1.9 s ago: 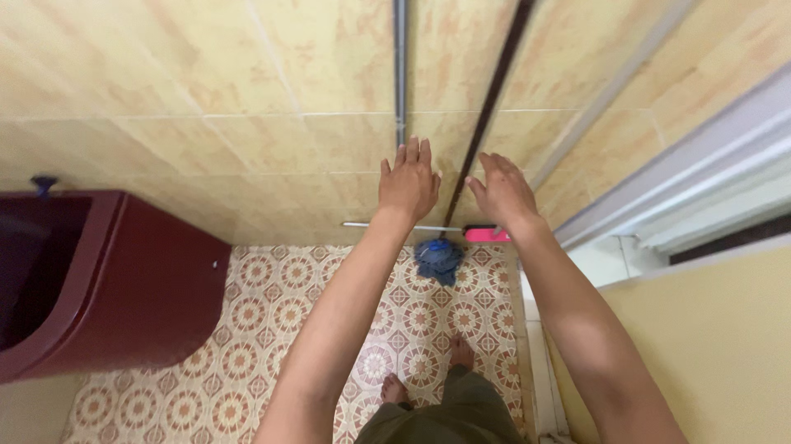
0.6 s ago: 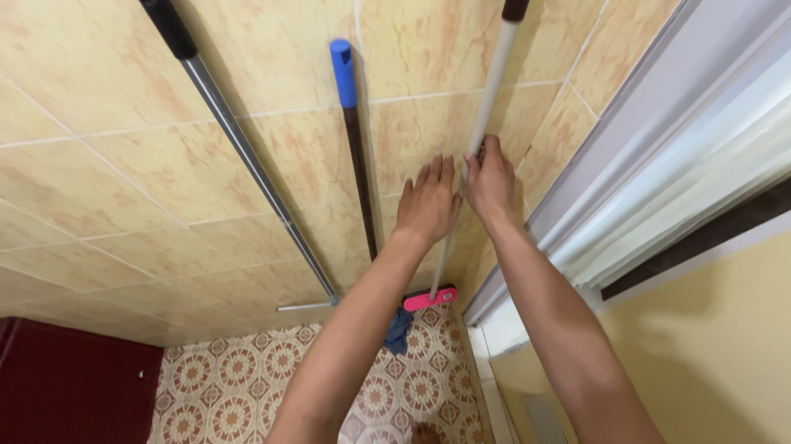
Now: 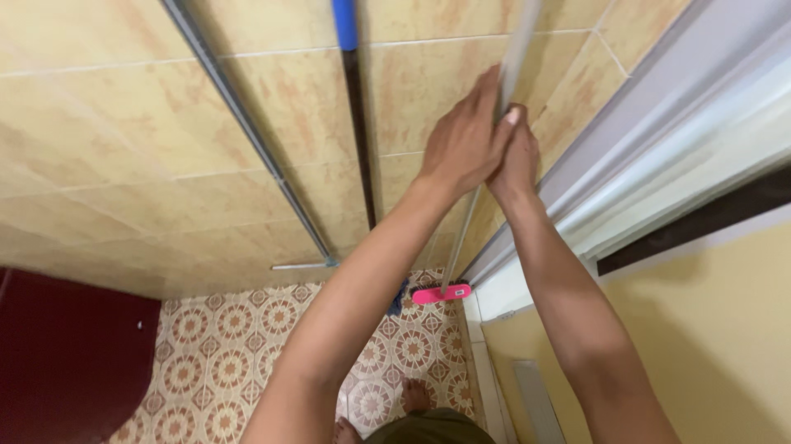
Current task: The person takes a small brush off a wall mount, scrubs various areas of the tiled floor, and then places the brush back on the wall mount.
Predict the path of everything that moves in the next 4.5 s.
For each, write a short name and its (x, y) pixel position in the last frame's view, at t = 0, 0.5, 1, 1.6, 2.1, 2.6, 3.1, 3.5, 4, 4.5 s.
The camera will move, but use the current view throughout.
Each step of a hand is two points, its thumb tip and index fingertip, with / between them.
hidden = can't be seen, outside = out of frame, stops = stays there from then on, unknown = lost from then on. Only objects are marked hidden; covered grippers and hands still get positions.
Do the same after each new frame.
long-handled pink scrub brush: (472, 203) (423, 267) outside outside outside outside outside outside outside outside
left hand: (514, 113)/(492, 64) (483, 141)/(460, 93) outside outside outside outside outside outside outside outside
right hand: (525, 102)/(496, 104) (438, 241)/(433, 215) outside outside outside outside outside (131, 443)/outside outside outside

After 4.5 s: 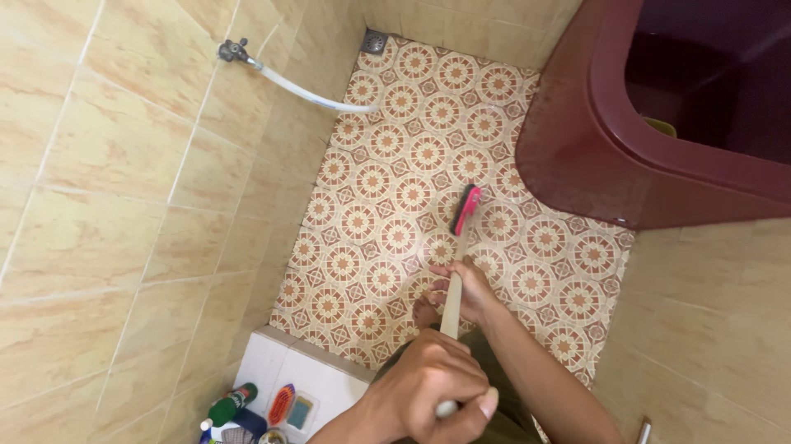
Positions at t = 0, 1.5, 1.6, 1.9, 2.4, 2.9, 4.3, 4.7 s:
long-handled pink scrub brush: (454, 296) (297, 198) (284, 219) (333, 287) (430, 267) outside (341, 378) outside
left hand: (489, 395)/(443, 408) (268, 233)/(271, 250) (238, 281)/(238, 301) (277, 401)/(273, 393) (444, 374)/(439, 386) outside outside outside
right hand: (450, 263)/(448, 262) (322, 188)/(320, 190) (317, 211)/(312, 214) (358, 265)/(355, 271) (430, 247)/(438, 234) (409, 424)/(404, 418) (358, 326)/(352, 321) (307, 435)/(305, 431)

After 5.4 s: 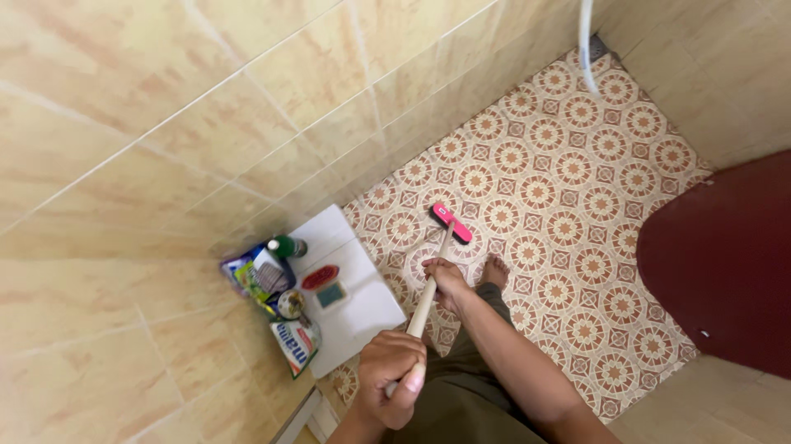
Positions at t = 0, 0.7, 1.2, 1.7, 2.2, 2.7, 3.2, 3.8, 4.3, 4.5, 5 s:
long-handled pink scrub brush: (428, 294) (527, 194) (599, 149) (483, 208) (392, 274) (490, 208) (602, 129) (526, 137) (379, 226) (383, 217) (488, 159)
left hand: (423, 370)/(408, 383) (576, 189)/(551, 212) (618, 162)/(598, 178) (517, 261)/(476, 262) (413, 329)/(393, 350) (480, 236)/(476, 253) (625, 133)/(613, 146) (555, 107)/(537, 131) (375, 235)/(372, 268) (363, 230)/(365, 263) (484, 176)/(488, 190)
right hand: (425, 270)/(422, 264) (500, 199)/(498, 194) (579, 157)/(580, 149) (460, 208)/(456, 212) (379, 257)/(378, 261) (477, 199)/(474, 199) (589, 140)/(595, 141) (502, 153)/(492, 156) (372, 225)/(370, 229) (378, 213)/(376, 217) (488, 154)/(481, 153)

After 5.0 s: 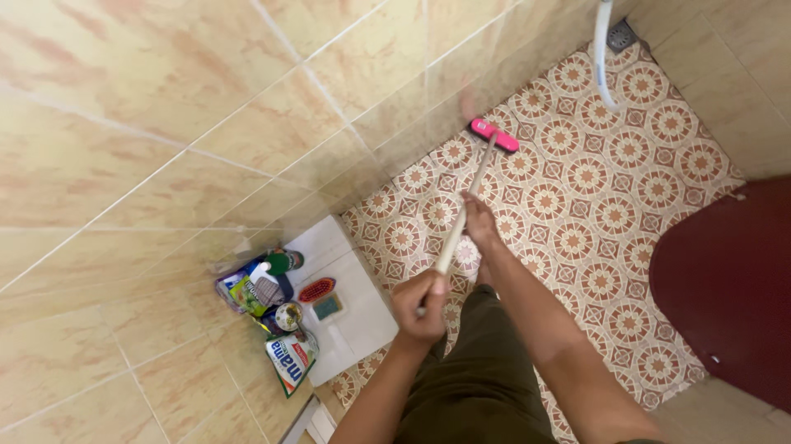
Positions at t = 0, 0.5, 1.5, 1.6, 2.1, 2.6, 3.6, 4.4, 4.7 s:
long-handled pink scrub brush: (459, 226) (495, 197) (284, 406) (289, 395) (388, 283) (458, 229) outside outside outside
left hand: (438, 281)/(444, 293) (488, 232)/(492, 245) outside outside (366, 365)/(362, 388) (460, 281)/(460, 301) outside outside outside
right hand: (466, 202)/(460, 198) (489, 196)/(489, 185) (307, 361)/(310, 358) (312, 349)/(315, 345) (392, 262)/(395, 258) (455, 223)/(454, 219) (395, 409)/(383, 407) (430, 413)/(430, 412) (423, 432)/(423, 431)

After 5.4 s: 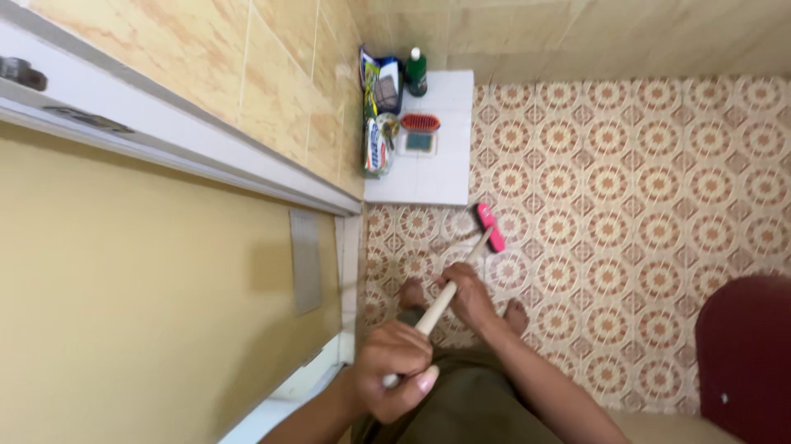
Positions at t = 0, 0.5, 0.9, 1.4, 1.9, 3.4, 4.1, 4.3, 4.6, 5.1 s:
long-handled pink scrub brush: (445, 296) (421, 305) (422, 304) (413, 321) (411, 330) (400, 323) (397, 318) (400, 318) (433, 317) (465, 306)
left hand: (430, 370)/(391, 378) (384, 388)/(347, 392) (371, 379)/(348, 388) (361, 394)/(337, 398) (370, 411)/(339, 412) (354, 419)/(318, 419) (350, 414)/(315, 415) (354, 411)/(319, 413) (394, 397)/(363, 407) (438, 350)/(432, 362)
right hand: (435, 278)/(445, 285) (422, 290)/(428, 294) (425, 304)/(433, 303) (415, 303)/(423, 311) (416, 307)/(422, 317) (407, 305)/(411, 306) (406, 300)/(413, 303) (410, 297)/(418, 306) (437, 293)/(442, 303) (471, 289)/(474, 289)

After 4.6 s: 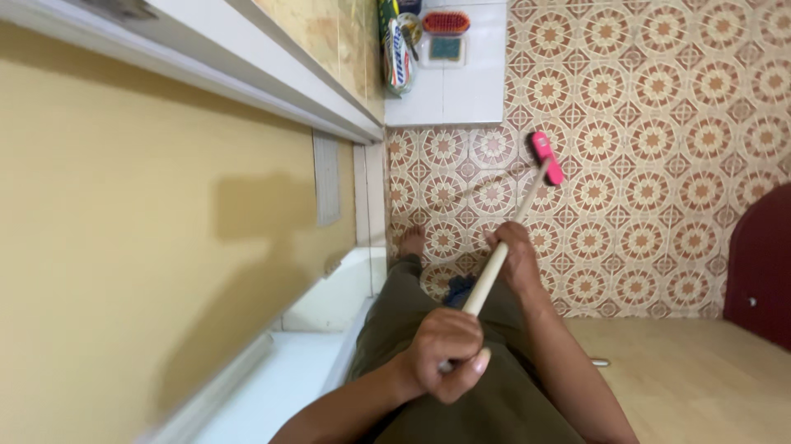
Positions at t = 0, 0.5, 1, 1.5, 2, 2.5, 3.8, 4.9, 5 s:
long-handled pink scrub brush: (497, 259) (530, 244) (425, 261) (499, 253) (570, 277) (594, 380) (701, 272) outside outside
left hand: (484, 351)/(448, 363) (526, 297)/(517, 310) (491, 368)/(437, 382) (528, 343)/(476, 348) (556, 344)/(535, 341) outside (784, 352)/(734, 342) outside outside
right hand: (487, 232)/(493, 243) (522, 225)/(525, 225) (406, 246)/(413, 248) (469, 245)/(478, 248) (535, 252)/(539, 252) (555, 334)/(556, 334) (644, 255)/(643, 247) outside outside

